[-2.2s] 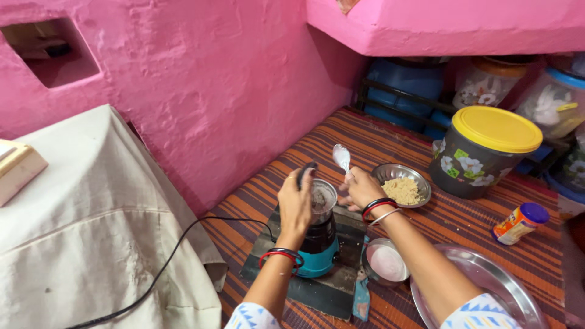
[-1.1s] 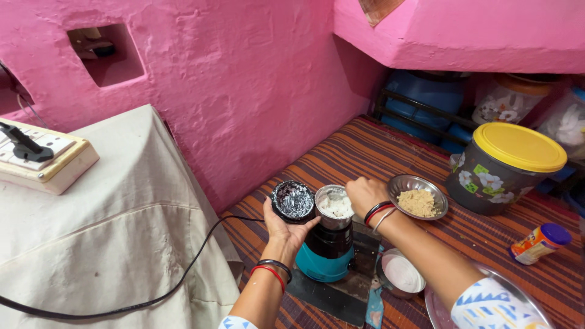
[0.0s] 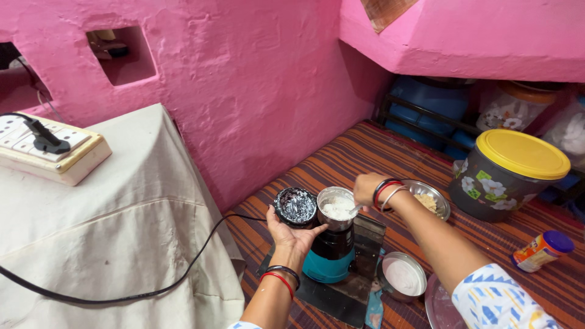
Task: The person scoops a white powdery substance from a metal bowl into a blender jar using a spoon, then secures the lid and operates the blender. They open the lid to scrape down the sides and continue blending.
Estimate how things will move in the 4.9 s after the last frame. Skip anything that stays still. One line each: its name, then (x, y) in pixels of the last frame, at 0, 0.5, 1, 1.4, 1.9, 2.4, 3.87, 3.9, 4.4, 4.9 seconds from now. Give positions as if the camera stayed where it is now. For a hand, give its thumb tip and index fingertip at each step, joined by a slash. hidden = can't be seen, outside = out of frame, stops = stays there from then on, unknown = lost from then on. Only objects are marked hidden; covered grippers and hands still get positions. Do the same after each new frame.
black round blender lid: (296, 207) (294, 208) (291, 205) (301, 197) (311, 189) (322, 184) (325, 183) (325, 183) (326, 183) (348, 172)
small metal spoon: (353, 211) (356, 199) (347, 210) (342, 189) (341, 193) (334, 189) (346, 193) (346, 191) (351, 171) (356, 191)
left hand: (269, 206)/(297, 198) (267, 208)/(295, 199) (262, 209)/(289, 195) (263, 198)/(297, 182) (279, 184)/(312, 173) (300, 172)/(327, 169) (307, 168)/(329, 170) (307, 168)/(329, 170) (316, 166)/(326, 167) (341, 170)/(353, 158)
right hand: (358, 199)/(359, 205) (367, 199)/(366, 199) (377, 212)/(359, 203) (360, 199)/(352, 193) (354, 205)/(347, 193) (362, 199)/(344, 187) (377, 191)/(358, 189) (377, 191)/(359, 189) (382, 186)/(368, 173) (380, 198)/(369, 189)

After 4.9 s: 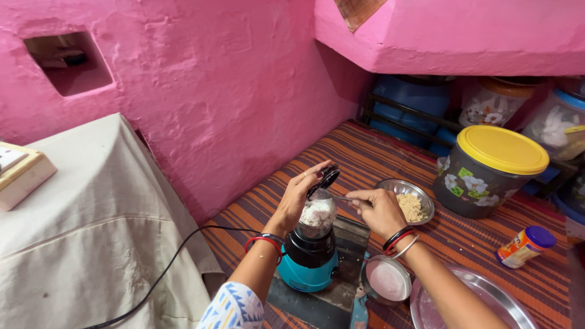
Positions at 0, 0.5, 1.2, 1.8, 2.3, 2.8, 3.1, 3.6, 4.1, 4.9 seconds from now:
black round blender lid: (324, 179) (307, 175) (306, 182) (293, 177) (297, 181) (300, 176) (297, 175) (280, 180) (360, 227) (455, 317)
small metal spoon: (336, 196) (334, 201) (327, 173) (330, 215) (340, 193) (339, 211) (337, 203) (341, 215) (412, 234) outside
left hand: (316, 177)/(330, 163) (299, 168)/(308, 149) (302, 175)/(308, 160) (280, 168)/(296, 163) (280, 171)/(300, 167) (296, 173)/(293, 155) (301, 177)/(286, 154) (273, 175)/(268, 159) (336, 219)/(355, 210) (438, 293)/(457, 305)
right hand: (361, 203)/(349, 194) (369, 208)/(348, 202) (343, 187)/(336, 172) (364, 221)/(347, 212) (360, 200)/(350, 191) (354, 213)/(345, 211) (359, 210)/(350, 207) (363, 231)/(352, 214) (432, 259)/(425, 250) outside

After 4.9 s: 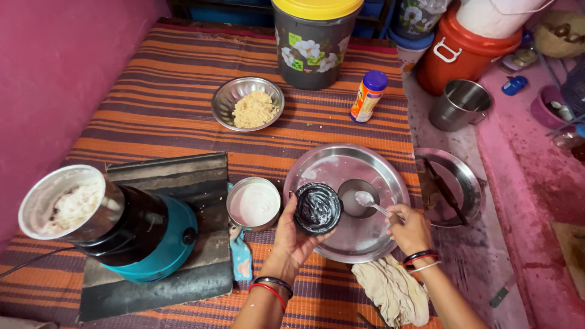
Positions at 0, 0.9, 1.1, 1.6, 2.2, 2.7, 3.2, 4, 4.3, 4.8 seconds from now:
black round blender lid: (316, 208) (318, 202) (314, 201) (204, 214) (132, 243) (270, 218) (303, 208) (250, 207) (139, 229) (4, 295)
small metal spoon: (378, 207) (370, 200) (354, 198) (230, 177) (94, 183) (364, 196) (368, 213) (287, 192) (155, 199) (23, 236)
left hand: (293, 196)/(316, 195) (293, 197)/(308, 194) (288, 197)/(307, 192) (159, 221)/(186, 203) (76, 264)/(115, 238) (234, 215)/(264, 207) (275, 205)/(293, 200) (213, 208)/(247, 192) (85, 247)/(130, 218) outside
right hand: (391, 215)/(388, 212) (391, 211)/(386, 209) (379, 208)/(373, 206) (266, 177)/(259, 174) (119, 177)/(116, 174) (381, 202)/(378, 199) (386, 221)/(380, 216) (326, 195)/(317, 192) (195, 188)/(189, 187) (60, 209)/(39, 212)

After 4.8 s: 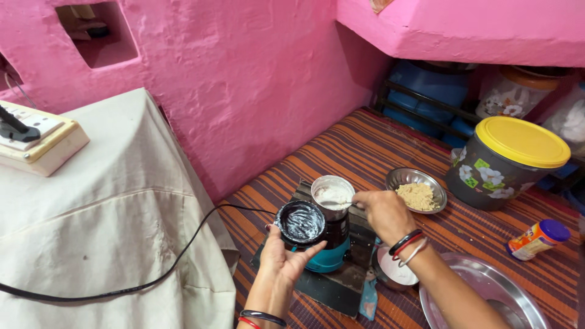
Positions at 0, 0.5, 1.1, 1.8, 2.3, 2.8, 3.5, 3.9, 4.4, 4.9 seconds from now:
black round blender lid: (301, 223) (295, 216) (294, 214) (292, 214) (292, 214) (292, 214) (289, 217) (292, 216) stops
small metal spoon: (341, 203) (345, 195) (340, 205) (347, 199) (336, 195) (330, 193) (332, 195) (327, 191) (351, 199) (356, 199)
left hand: (272, 223)/(292, 221) (265, 217)/(288, 215) (264, 214)/(288, 209) (261, 214)/(284, 211) (261, 214)/(284, 210) (260, 216)/(284, 212) (257, 221)/(280, 216) (261, 218)/(284, 215) (260, 219)/(282, 217) (258, 214)/(283, 209)
right hand: (368, 201)/(354, 196) (366, 194)/(351, 187) (360, 197)/(345, 196) (365, 194)/(361, 195) (359, 190)/(346, 186) (349, 193)/(338, 191) (354, 197)/(340, 194) (342, 192)/(335, 190) (360, 186)/(355, 190) (372, 197)/(365, 196)

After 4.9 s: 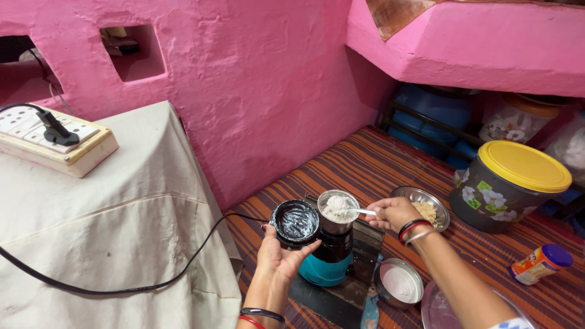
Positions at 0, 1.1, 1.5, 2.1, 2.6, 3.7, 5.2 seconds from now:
black round blender lid: (296, 222) (298, 222) (301, 223) (326, 236) (437, 297) (440, 301) (289, 212)
small metal spoon: (360, 211) (354, 205) (352, 211) (373, 218) outside (501, 323) (334, 203)
left hand: (266, 223)/(290, 219) (268, 223)/(291, 219) (275, 224)/(291, 224) (298, 235)/(315, 234) (408, 282)/(431, 290) (415, 285)/(436, 292) (259, 213)/(278, 210)
right hand: (376, 210)/(369, 208) (378, 214)/(364, 204) (377, 220)/(358, 210) (391, 230)/(385, 222) outside outside (355, 207)/(340, 200)

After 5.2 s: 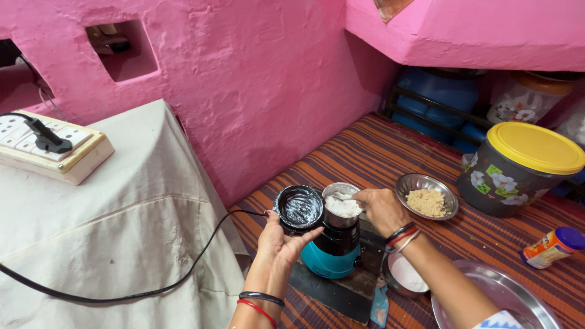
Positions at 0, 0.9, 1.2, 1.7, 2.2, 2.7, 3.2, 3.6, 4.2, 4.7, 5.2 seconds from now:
small metal spoon: (346, 197) (339, 199) (355, 195) (337, 202) (344, 196) (356, 204) (351, 206) (352, 193) (359, 200) (354, 198) (360, 208)
right hand: (367, 201)/(351, 194) (353, 208)/(346, 204) (375, 198)/(360, 194) (356, 202)/(342, 201) (360, 198)/(358, 198) (367, 192)/(361, 191) (372, 195)/(357, 193) (382, 196)/(364, 185) (391, 205)/(370, 198) (381, 203)/(362, 195) (386, 222)/(372, 208)

